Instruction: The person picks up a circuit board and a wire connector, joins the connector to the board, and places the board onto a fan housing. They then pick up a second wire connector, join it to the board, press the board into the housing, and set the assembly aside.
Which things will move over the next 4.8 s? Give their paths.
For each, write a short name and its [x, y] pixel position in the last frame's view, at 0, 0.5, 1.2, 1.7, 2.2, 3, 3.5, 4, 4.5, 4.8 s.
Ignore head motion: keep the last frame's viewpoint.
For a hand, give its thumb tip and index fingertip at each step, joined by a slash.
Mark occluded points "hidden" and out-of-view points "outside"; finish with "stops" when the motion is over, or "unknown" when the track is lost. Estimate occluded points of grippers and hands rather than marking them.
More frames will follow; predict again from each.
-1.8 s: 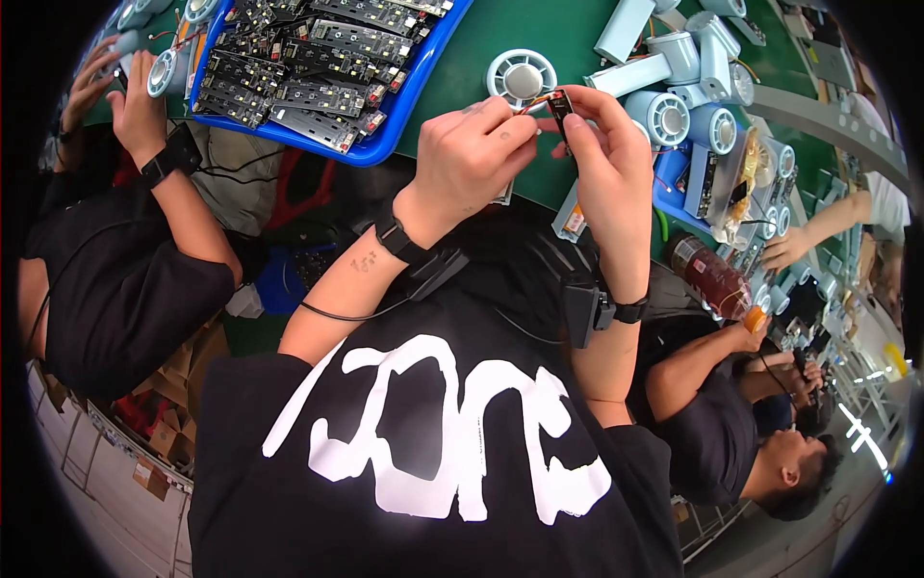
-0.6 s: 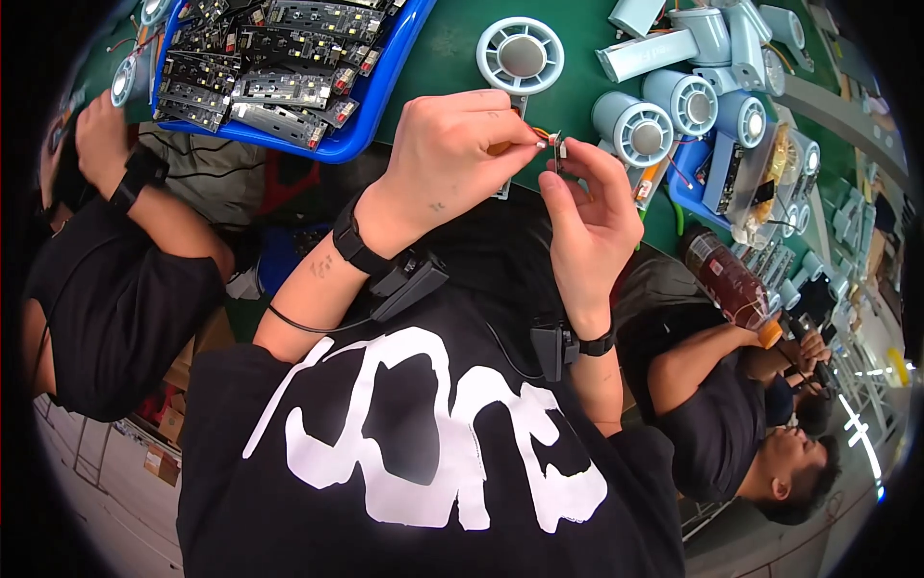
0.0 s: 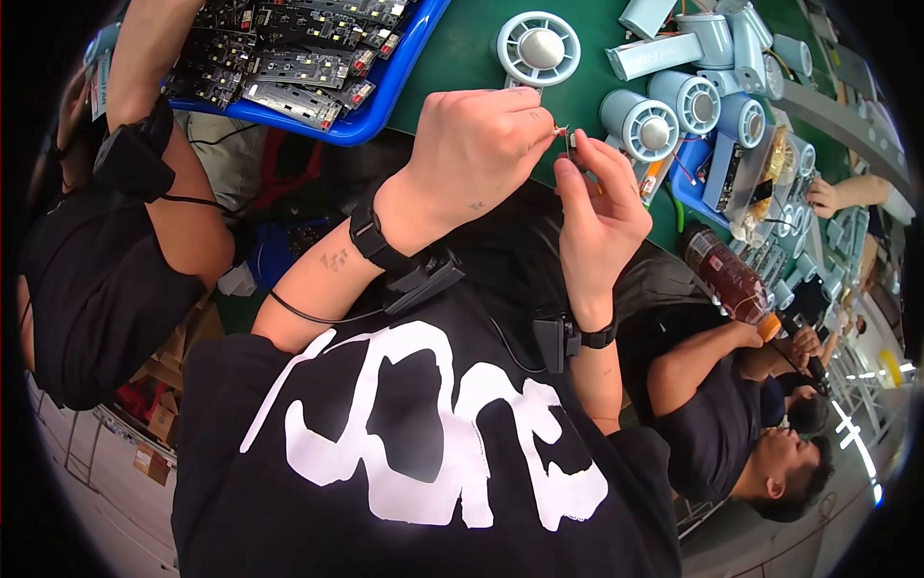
black circuit board: [572, 147] [568, 144] [566, 139] [585, 153] [573, 142] [564, 137] [554, 126] [548, 114] stops
left hand: [544, 128]/[534, 128] [542, 131]/[533, 127] [545, 129]/[520, 132] [554, 133]/[544, 125] [530, 124]/[539, 102] [520, 105]/[531, 95] [519, 103]/[529, 93] [512, 96]/[520, 79] [515, 101]/[527, 88] [513, 103]/[527, 87]
right hand: [554, 166]/[573, 132] [557, 165]/[572, 132] [564, 159]/[571, 127] [572, 161]/[577, 130] [564, 155]/[569, 126] [554, 146]/[552, 110] [549, 134]/[554, 108] [541, 125]/[548, 106] [548, 122]/[552, 102] [552, 121]/[555, 100]

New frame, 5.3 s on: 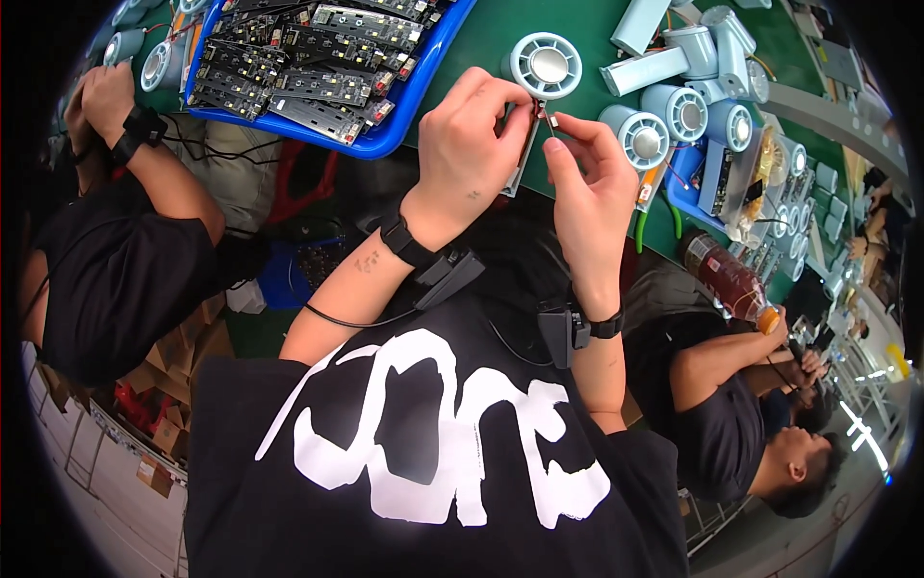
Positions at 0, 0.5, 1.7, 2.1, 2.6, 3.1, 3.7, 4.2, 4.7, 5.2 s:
light blue fan housing: [539, 94] [534, 101] [528, 98] [529, 95] [529, 95] [533, 92] [539, 85] hidden outside outside
black circuit board: [553, 129] [546, 132] [547, 148] [549, 144] [562, 149] [559, 137] [534, 107] outside hidden hidden
light blue fan housing: [641, 22] [641, 22] [641, 22] [641, 22] [641, 22] [641, 22] [641, 22] [641, 22] [641, 22] [655, 1]
left hand: [524, 108]/[519, 98] [514, 113]/[509, 98] [507, 120]/[520, 112] [507, 123]/[523, 114] [508, 130]/[525, 119] [508, 130]/[523, 122] [479, 121]/[489, 119] [490, 147]/[492, 151] [504, 141]/[502, 137] [503, 148]/[504, 139]
right hand: [548, 141]/[554, 122] [535, 138]/[548, 119] [537, 137]/[547, 119] [544, 136]/[552, 118] [550, 137]/[558, 121] [542, 129]/[556, 105] [521, 116]/[562, 92] outside outside outside

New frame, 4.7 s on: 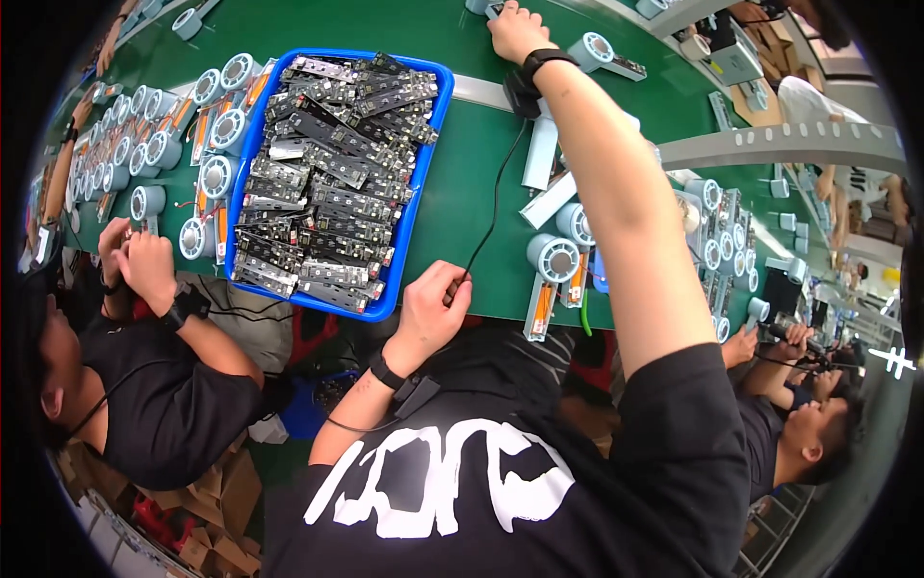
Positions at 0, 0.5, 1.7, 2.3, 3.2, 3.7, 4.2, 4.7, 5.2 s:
light blue fan housing: [485, 7] [546, 40] hidden hidden hidden hidden hidden hidden hidden
light blue fan housing: [541, 144] [547, 143] [500, 224] [481, 254] stops
black circuit board: hidden hidden [334, 257] [436, 313] [478, 278] [445, 327] [434, 281] stops
left hand: [465, 283]/[463, 280] [465, 289]/[464, 282] [315, 268]/[320, 256] [432, 320]/[434, 322] [476, 263]/[475, 248] [468, 332]/[456, 306] [427, 285]/[438, 266] [429, 286]/[438, 257] [436, 286]/[438, 265]
right hand: [497, 18]/[516, 5] [559, 118]/[535, 70] [493, 267]/[493, 253] [481, 277]/[483, 271] [486, 246]/[491, 241] [464, 278]/[468, 271] [465, 287]/[466, 277] [465, 283]/[463, 275] [466, 277]/[467, 270]

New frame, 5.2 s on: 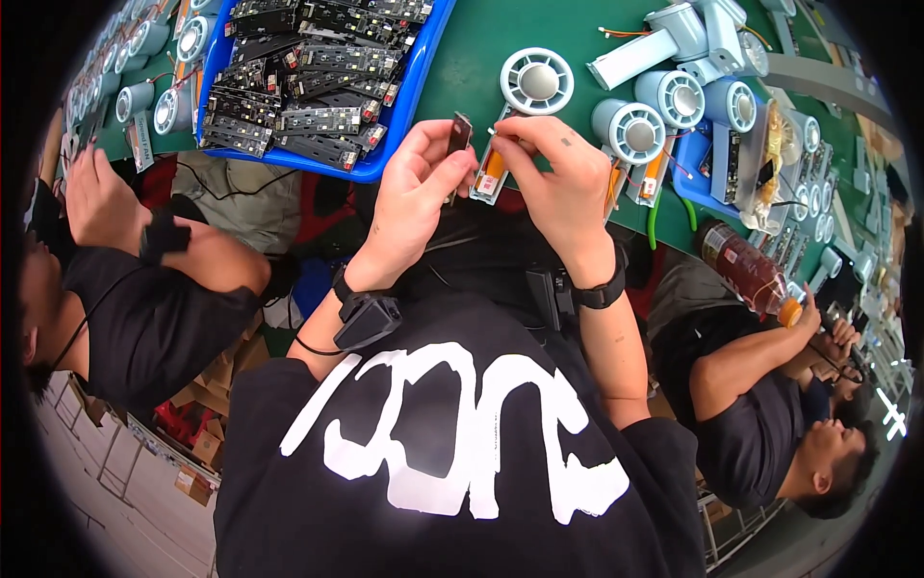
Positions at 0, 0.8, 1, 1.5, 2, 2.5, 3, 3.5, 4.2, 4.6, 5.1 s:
black circuit board: [458, 143] [462, 157] [468, 191] [469, 192] [477, 136] [480, 133] [479, 133] [478, 133] [495, 140] [572, 186] [574, 179]
left hand: [460, 146]/[467, 122] [459, 169]/[459, 131] [470, 190]/[476, 161] [469, 221]/[488, 175] [472, 147]/[485, 107] [472, 147]/[485, 105] [474, 150]/[487, 108] [469, 146]/[491, 107] [486, 156]/[498, 107] [499, 158]/[517, 126] [513, 161]/[527, 146]
right hand: [503, 138]/[505, 126] [521, 130]/[518, 121] [530, 125]/[526, 116] [549, 125]/[543, 113] [513, 126]/[514, 118] [503, 123]/[506, 118] [506, 120]/[507, 114] [504, 123]/[507, 116] [544, 149]/[555, 122] [566, 175]/[578, 132] [569, 168]/[576, 125]

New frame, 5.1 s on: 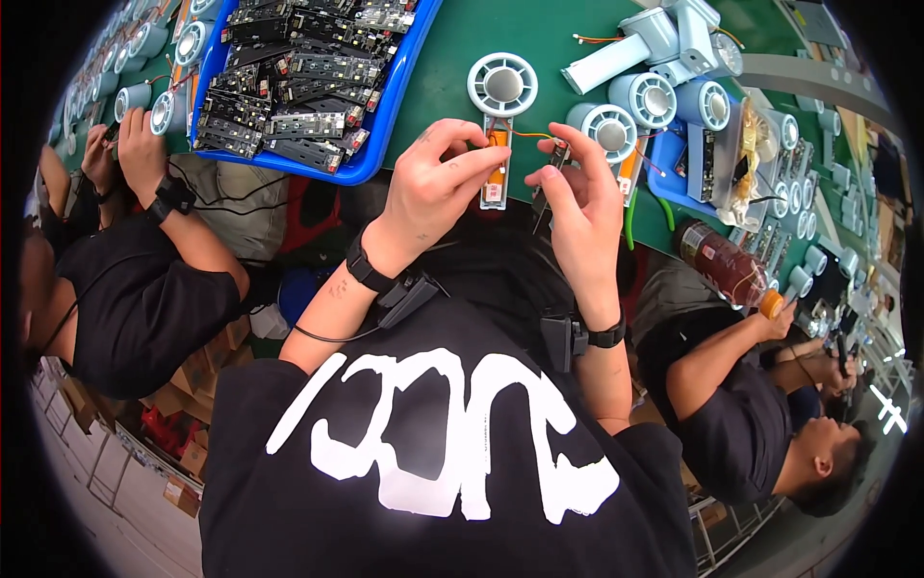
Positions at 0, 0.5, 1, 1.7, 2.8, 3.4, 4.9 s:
black circuit board: [549, 181] [542, 183] [534, 185] [534, 179] [532, 163] [529, 160] [549, 159]
left hand: [490, 165]/[503, 150] [491, 179]/[470, 154] [472, 162]/[470, 143] [498, 152]/[511, 135] [503, 152]/[501, 143] [499, 147]/[497, 140] [484, 161]/[493, 138]

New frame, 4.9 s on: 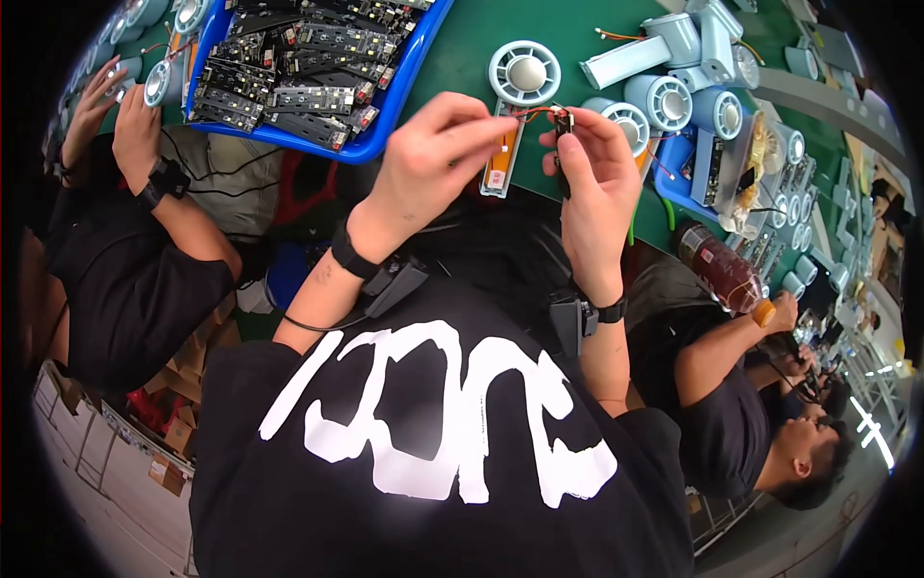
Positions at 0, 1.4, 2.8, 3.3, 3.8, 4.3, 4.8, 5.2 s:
black circuit board: [563, 149] [536, 153] [538, 148] [542, 155] [555, 154] [560, 141] [549, 126] [541, 134]
left hand: [496, 145]/[508, 123] [511, 136]/[516, 130] [517, 138]/[518, 127] [520, 143]/[530, 129] [518, 141]/[539, 132] [506, 132]/[517, 114] [517, 108]/[518, 99] [508, 116]/[513, 100]
right hand: [564, 134]/[571, 106] [523, 167]/[543, 140] [528, 163]/[543, 131] [538, 169]/[547, 141] [549, 165]/[550, 142] [544, 149]/[559, 119] [529, 134]/[551, 112] [526, 138]/[544, 117]

